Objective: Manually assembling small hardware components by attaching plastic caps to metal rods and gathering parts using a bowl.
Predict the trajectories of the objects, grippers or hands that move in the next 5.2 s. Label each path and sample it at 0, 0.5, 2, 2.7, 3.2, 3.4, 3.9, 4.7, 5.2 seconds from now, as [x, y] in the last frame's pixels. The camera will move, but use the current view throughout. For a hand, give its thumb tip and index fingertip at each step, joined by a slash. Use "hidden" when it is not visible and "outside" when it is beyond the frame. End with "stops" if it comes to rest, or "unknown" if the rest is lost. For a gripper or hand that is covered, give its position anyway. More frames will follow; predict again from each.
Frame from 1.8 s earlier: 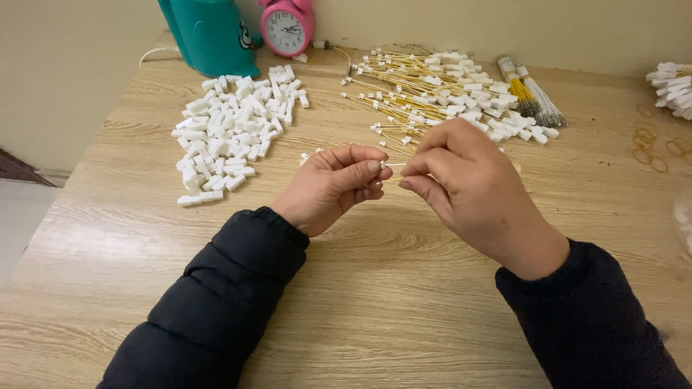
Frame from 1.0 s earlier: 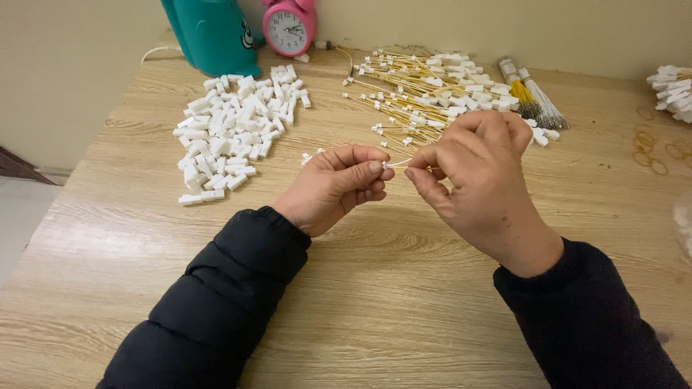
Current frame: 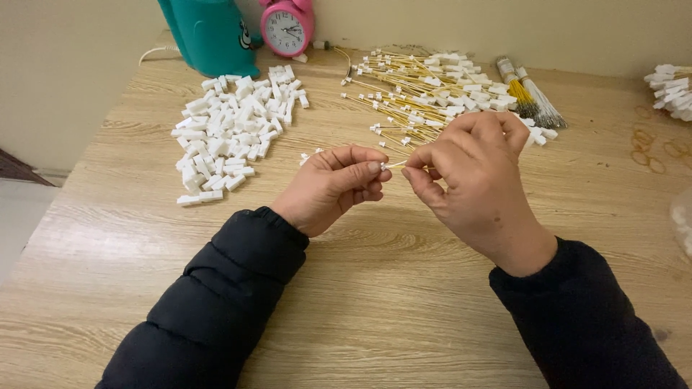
translucent plastic bowl: [683, 220] [683, 220] [683, 220] [683, 220] [683, 220] [683, 220] [683, 220] outside [380, 133]
left hand: [374, 168]/[382, 161] [375, 169]/[383, 162] [371, 162]/[374, 157] [270, 97]/[280, 82] [316, 121]/[321, 109] [335, 140]/[341, 127] [336, 156]/[344, 145] [349, 161]/[354, 156] [297, 132]/[310, 120]
right hand: [411, 160]/[416, 173] [408, 158]/[413, 176] [404, 166]/[402, 164] [312, 181]/[299, 155] [340, 190]/[331, 188] [355, 194]/[354, 198] [437, 199]/[431, 192] outside [420, 172]/[426, 175]

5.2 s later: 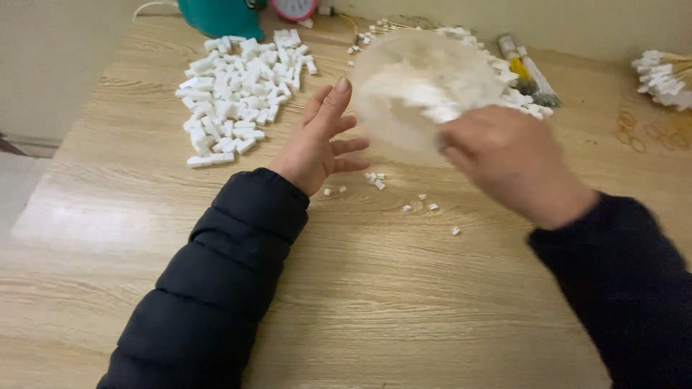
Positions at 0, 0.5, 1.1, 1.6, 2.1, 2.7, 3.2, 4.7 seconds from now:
translucent plastic bowl: [427, 95] [356, 82] [358, 84] [354, 83] [358, 86] [361, 91] [368, 91] [398, 96]
left hand: [340, 88]/[335, 84] [337, 90]/[297, 81] [338, 94]/[303, 80] [337, 95]/[301, 81] [339, 97]/[301, 82] [341, 98]/[305, 82] [344, 100]/[307, 84] [368, 99]/[324, 87]
right hand: [444, 144]/[448, 148] [380, 186]/[369, 165] [385, 179]/[381, 182] [344, 183]/[333, 179] [340, 203]/[340, 204] [410, 220]/[395, 184] [413, 207]/[407, 206] [425, 115]/[415, 106]

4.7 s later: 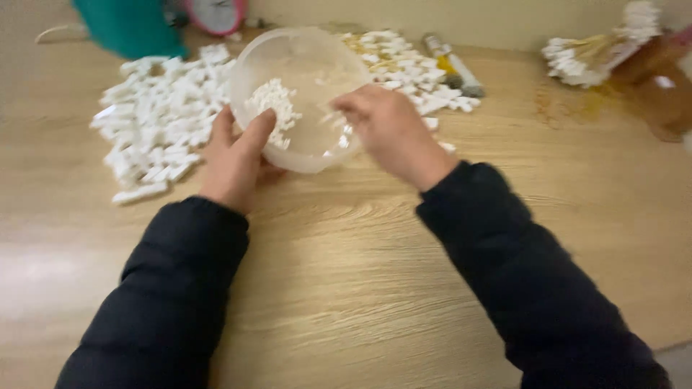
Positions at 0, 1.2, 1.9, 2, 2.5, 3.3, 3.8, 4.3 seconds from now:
translucent plastic bowl: [302, 99] [629, 164] stops
bunch of yellow wires with white connectors: [386, 139] [386, 139] [386, 139] [386, 139] [386, 139] [369, 134] [342, 141] [335, 139]
left hand: [282, 106]/[241, 99] [306, 127]/[288, 125] [327, 131]/[306, 119] [327, 134]/[308, 120] [326, 135]/[310, 119] [331, 130]/[312, 121] [333, 123]/[336, 132] [315, 122]/[326, 114]
right hand: [344, 113]/[333, 106] [590, 167]/[605, 146] [390, 172]/[387, 157] [392, 179]/[390, 164] [409, 200]/[405, 187] [399, 164]/[396, 148] [374, 161]/[369, 149] [364, 154]/[365, 148]

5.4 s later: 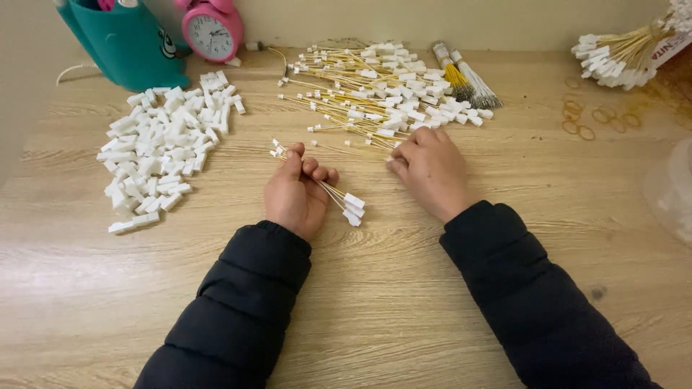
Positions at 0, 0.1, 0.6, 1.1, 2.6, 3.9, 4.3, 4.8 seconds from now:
yellow and white wire with white connectors: [355, 155] [359, 157] [343, 156] [324, 169] hidden hidden hidden hidden
yellow and white wire with white connectors: hidden hidden hidden hidden hidden [376, 181] [392, 189] [392, 183]
left hand: [289, 153]/[300, 149] [289, 153]/[299, 149] [303, 146]/[307, 152] [292, 143]/[311, 147] [293, 144]/[311, 145] [294, 142]/[309, 135] [292, 145]/[307, 142] [292, 146]/[308, 142]
right hand: [393, 164]/[397, 160] [399, 159]/[404, 161] [374, 174]/[378, 168] [350, 188]/[351, 181] [379, 162]/[372, 151] [376, 171]/[370, 167] [416, 195]/[413, 185] [427, 192]/[434, 191]

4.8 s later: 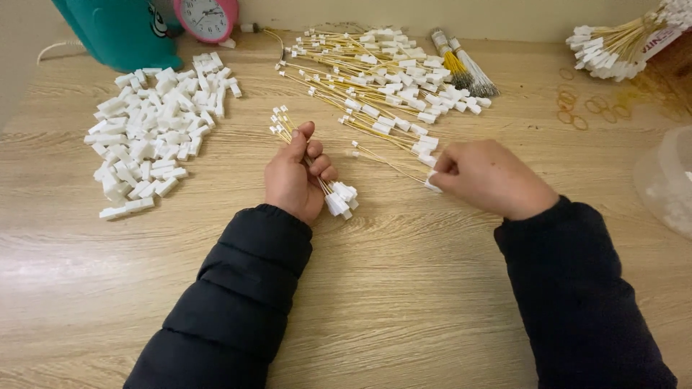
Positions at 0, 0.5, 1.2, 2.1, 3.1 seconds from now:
bunch of yellow wires with white connectors: [315, 169] [318, 169] [327, 169] [325, 169] [332, 170]
yellow and white wire with white connectors: [396, 169] [397, 164] [334, 171] [335, 171] hidden
yellow and white wire with white connectors: hidden hidden hidden [384, 136] [350, 141]
left hand: [295, 131]/[311, 126] [306, 127]/[317, 128] [301, 120]/[327, 137] [319, 148]/[317, 136] [320, 141]/[329, 145]
right hand: [432, 177]/[437, 176] [428, 182]/[432, 179] [425, 191]/[436, 180] [416, 160]/[424, 146] [372, 179]/[380, 179]

